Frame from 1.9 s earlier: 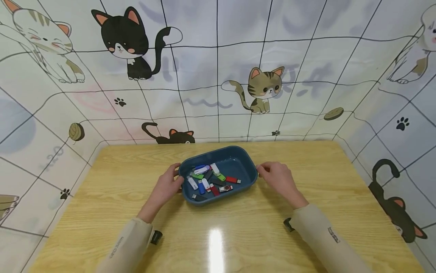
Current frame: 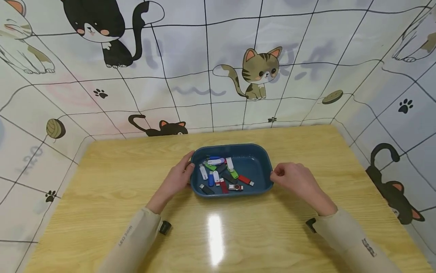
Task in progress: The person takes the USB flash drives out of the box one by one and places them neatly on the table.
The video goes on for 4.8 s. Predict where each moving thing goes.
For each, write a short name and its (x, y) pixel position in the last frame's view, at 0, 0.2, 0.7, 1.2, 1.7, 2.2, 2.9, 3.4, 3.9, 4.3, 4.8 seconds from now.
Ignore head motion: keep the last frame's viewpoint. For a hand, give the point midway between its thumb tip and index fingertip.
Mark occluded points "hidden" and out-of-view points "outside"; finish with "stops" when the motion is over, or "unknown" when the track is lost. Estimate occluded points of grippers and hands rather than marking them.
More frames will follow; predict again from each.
red USB flash drive: (246, 180) (246, 180) (246, 180) (246, 180) (241, 186) (242, 181) (243, 176) (245, 172) (255, 164) (271, 162) (288, 163)
left hand: (197, 158) (196, 158) (197, 161) (198, 161) (197, 161) (198, 166) stops
right hand: (278, 178) (276, 169) (247, 173) (245, 181) (248, 178) (246, 176) (250, 176) (249, 173) (257, 166) (272, 163) (288, 163)

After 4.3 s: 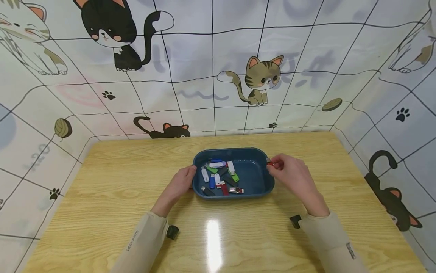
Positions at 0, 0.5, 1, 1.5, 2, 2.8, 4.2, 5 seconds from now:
red USB flash drive: (272, 163) (289, 165) (293, 173) (295, 176) (295, 177) hidden (296, 177) (296, 177)
white USB flash drive: (230, 167) (230, 167) (230, 167) (230, 167) (230, 167) (230, 167) hidden (241, 173)
right hand: (273, 166) (288, 167) (294, 174) (297, 177) (297, 179) (262, 176) (239, 173) (245, 174)

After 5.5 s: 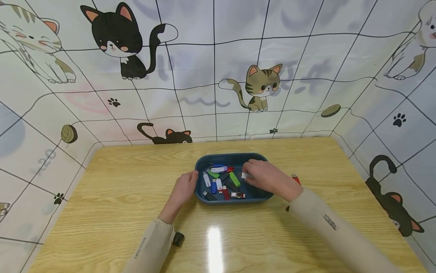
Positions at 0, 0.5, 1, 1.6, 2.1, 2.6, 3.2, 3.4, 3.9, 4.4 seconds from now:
white USB flash drive: (245, 175) (250, 171) (268, 162) (290, 164) (299, 168) (304, 173) (304, 176) stops
right hand: (248, 178) (253, 175) (270, 167) (293, 167) (301, 171) (307, 176) (308, 179) (309, 182) stops

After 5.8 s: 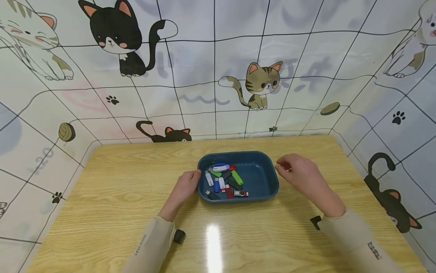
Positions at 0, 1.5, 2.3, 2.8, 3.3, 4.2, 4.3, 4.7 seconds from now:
dark red and silver swivel USB flash drive: (241, 193) (244, 184) (241, 183) (241, 182) (242, 182) (258, 171) (264, 169) (282, 167)
right hand: (280, 167) (248, 184) (244, 184) (245, 186) (246, 185) (260, 176) (266, 174) (281, 170)

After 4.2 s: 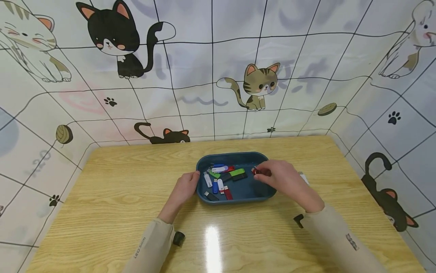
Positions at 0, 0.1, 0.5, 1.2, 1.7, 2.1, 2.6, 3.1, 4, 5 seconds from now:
dark red and silver swivel USB flash drive: (257, 171) (262, 170) (281, 167) (306, 167) (312, 173) (313, 175) stops
right hand: (259, 176) (264, 175) (279, 170) (307, 170) (315, 175) (315, 179) (314, 180) (316, 176) (280, 165) (222, 167)

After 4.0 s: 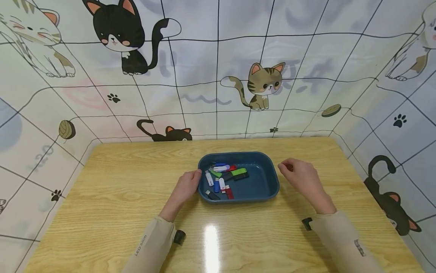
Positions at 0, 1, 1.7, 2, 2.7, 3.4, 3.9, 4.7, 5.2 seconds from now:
black USB flash drive: (228, 177) (228, 177) hidden hidden hidden (220, 177) (227, 168) (267, 161) (292, 161)
right hand: (283, 166) (224, 166) (225, 180) (227, 179) (223, 183) (224, 180) (229, 173) (265, 165) (291, 165)

